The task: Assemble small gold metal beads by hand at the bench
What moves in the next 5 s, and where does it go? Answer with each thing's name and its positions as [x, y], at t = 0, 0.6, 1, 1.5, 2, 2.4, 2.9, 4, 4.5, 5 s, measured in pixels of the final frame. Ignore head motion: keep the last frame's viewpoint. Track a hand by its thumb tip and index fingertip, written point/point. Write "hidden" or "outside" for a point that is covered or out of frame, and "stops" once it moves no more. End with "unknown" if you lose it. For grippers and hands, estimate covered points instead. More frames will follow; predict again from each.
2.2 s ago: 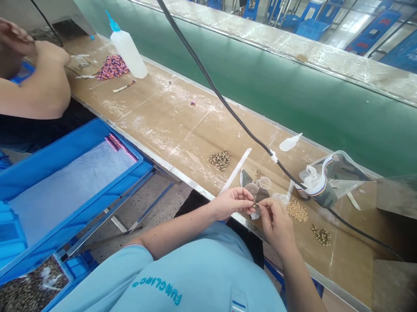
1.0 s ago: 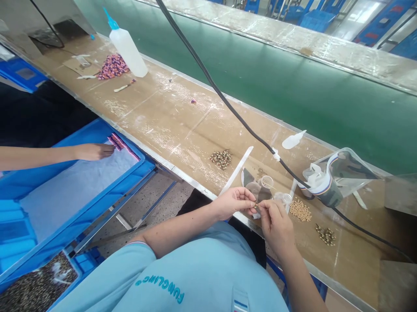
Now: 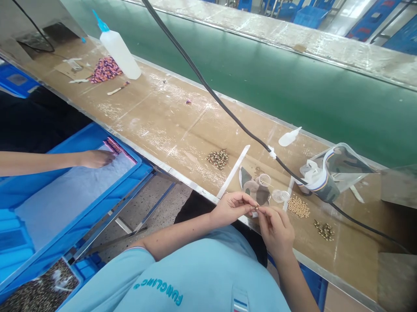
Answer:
gold metal bead: [257, 208] [257, 207] [258, 209] [248, 203] [252, 205] [252, 207] [252, 206] [251, 208] stops
left hand: [257, 208]/[255, 207] [257, 208]/[255, 209] [257, 211]/[255, 214] [246, 205]/[245, 205] [244, 208]/[249, 209] [247, 207]/[251, 210] [248, 207]/[250, 209] [247, 209]/[250, 211] stops
right hand: [261, 212]/[258, 210] [262, 212]/[257, 209] [263, 213]/[258, 210] [255, 220]/[256, 213] [261, 212]/[255, 207] [259, 212]/[252, 207] [260, 210]/[253, 206] [256, 212]/[254, 212] stops

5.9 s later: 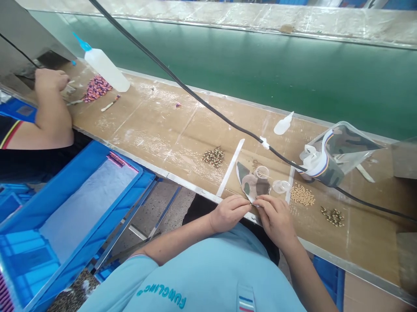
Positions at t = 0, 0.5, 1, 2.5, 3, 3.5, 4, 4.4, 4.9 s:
gold metal bead: [252, 204] [252, 204] [251, 203] [251, 198] [253, 203] [256, 204] [323, 209] hidden hidden
left hand: [247, 210]/[255, 210] [245, 210]/[255, 210] [245, 209]/[255, 210] [254, 200]/[247, 196] [256, 204]/[251, 201] [258, 207]/[253, 203] stops
right hand: [259, 206]/[254, 203] [261, 205]/[252, 202] [261, 206]/[251, 201] [258, 207]/[254, 198] [258, 207]/[255, 206] [264, 207]/[261, 209] [327, 213]/[325, 215] [329, 207]/[327, 209] [300, 206]/[299, 207]

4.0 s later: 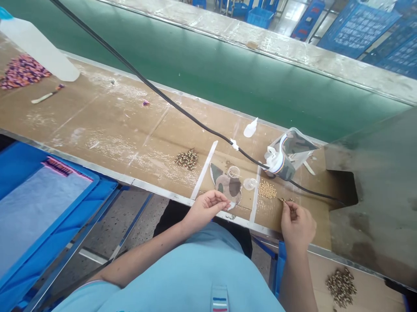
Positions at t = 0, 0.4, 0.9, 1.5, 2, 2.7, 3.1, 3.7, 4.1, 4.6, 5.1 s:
small tan bead insert: hidden hidden hidden hidden [260, 195] [239, 202] [228, 200] stops
right hand: [285, 203]/[284, 205] [286, 198]/[286, 200] [266, 200]/[265, 200] [264, 198]/[262, 200] [263, 197]/[262, 198] [243, 204]/[241, 204] [232, 204]/[228, 201] [234, 204]/[231, 204] stops

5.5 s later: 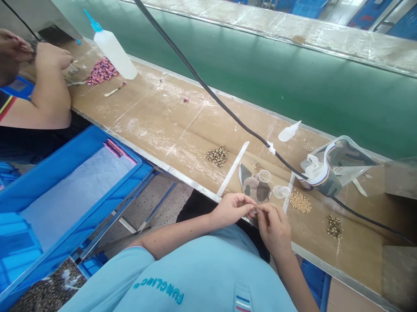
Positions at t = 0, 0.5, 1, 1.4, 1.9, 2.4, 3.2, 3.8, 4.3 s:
small tan bead insert: [257, 206] [257, 206] [258, 206] [260, 206] [262, 204] [263, 204] [279, 201] [286, 193] [286, 192]
left hand: [259, 207]/[256, 207] [260, 207]/[256, 207] [259, 206]/[257, 206] [248, 200]/[250, 200] [220, 166]/[226, 165] [221, 171]/[224, 172] [259, 200]/[254, 197] [257, 201]/[253, 200] unknown
right hand: [259, 210]/[256, 209] [259, 209]/[256, 209] [262, 208]/[259, 208] [262, 209]/[261, 208] [264, 208]/[263, 208] [266, 207]/[264, 207] [281, 204]/[280, 206] [291, 192]/[289, 194] [290, 192]/[290, 197]

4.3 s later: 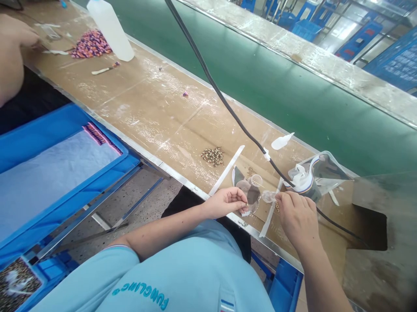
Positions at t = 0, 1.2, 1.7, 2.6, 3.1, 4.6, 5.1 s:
small tan bead insert: [274, 198] [274, 197] [265, 205] [248, 206] [248, 206] [249, 206] hidden
right hand: [279, 198]/[278, 202] [278, 198]/[278, 203] [270, 207]/[267, 209] [252, 208]/[249, 209] [252, 208]/[248, 210] [253, 210]/[249, 211] [251, 212]/[248, 211]

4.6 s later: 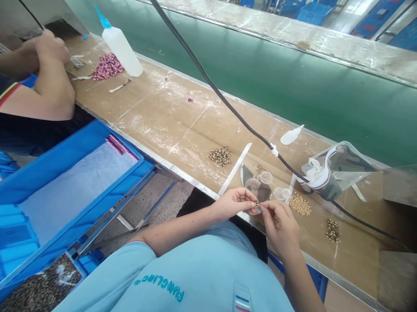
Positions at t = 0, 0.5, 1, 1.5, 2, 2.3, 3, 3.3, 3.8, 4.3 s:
small tan bead insert: hidden hidden hidden hidden hidden hidden hidden hidden [287, 204] [261, 205]
left hand: [261, 204]/[255, 202] [258, 208]/[254, 207] [257, 211]/[255, 210] [260, 207]/[254, 205] [262, 210]/[254, 206] [261, 215]/[256, 207] [263, 212]/[257, 208] [262, 213]/[257, 209] [263, 211]/[259, 210] [263, 208]/[263, 206]
right hand: [264, 208]/[260, 209] [262, 211]/[259, 209] [263, 214]/[259, 212] [263, 215]/[258, 205] [262, 212]/[261, 207] [268, 214]/[264, 212] [295, 210]/[291, 210] [291, 207]/[288, 208] [289, 206]/[287, 208] [265, 208]/[263, 209]

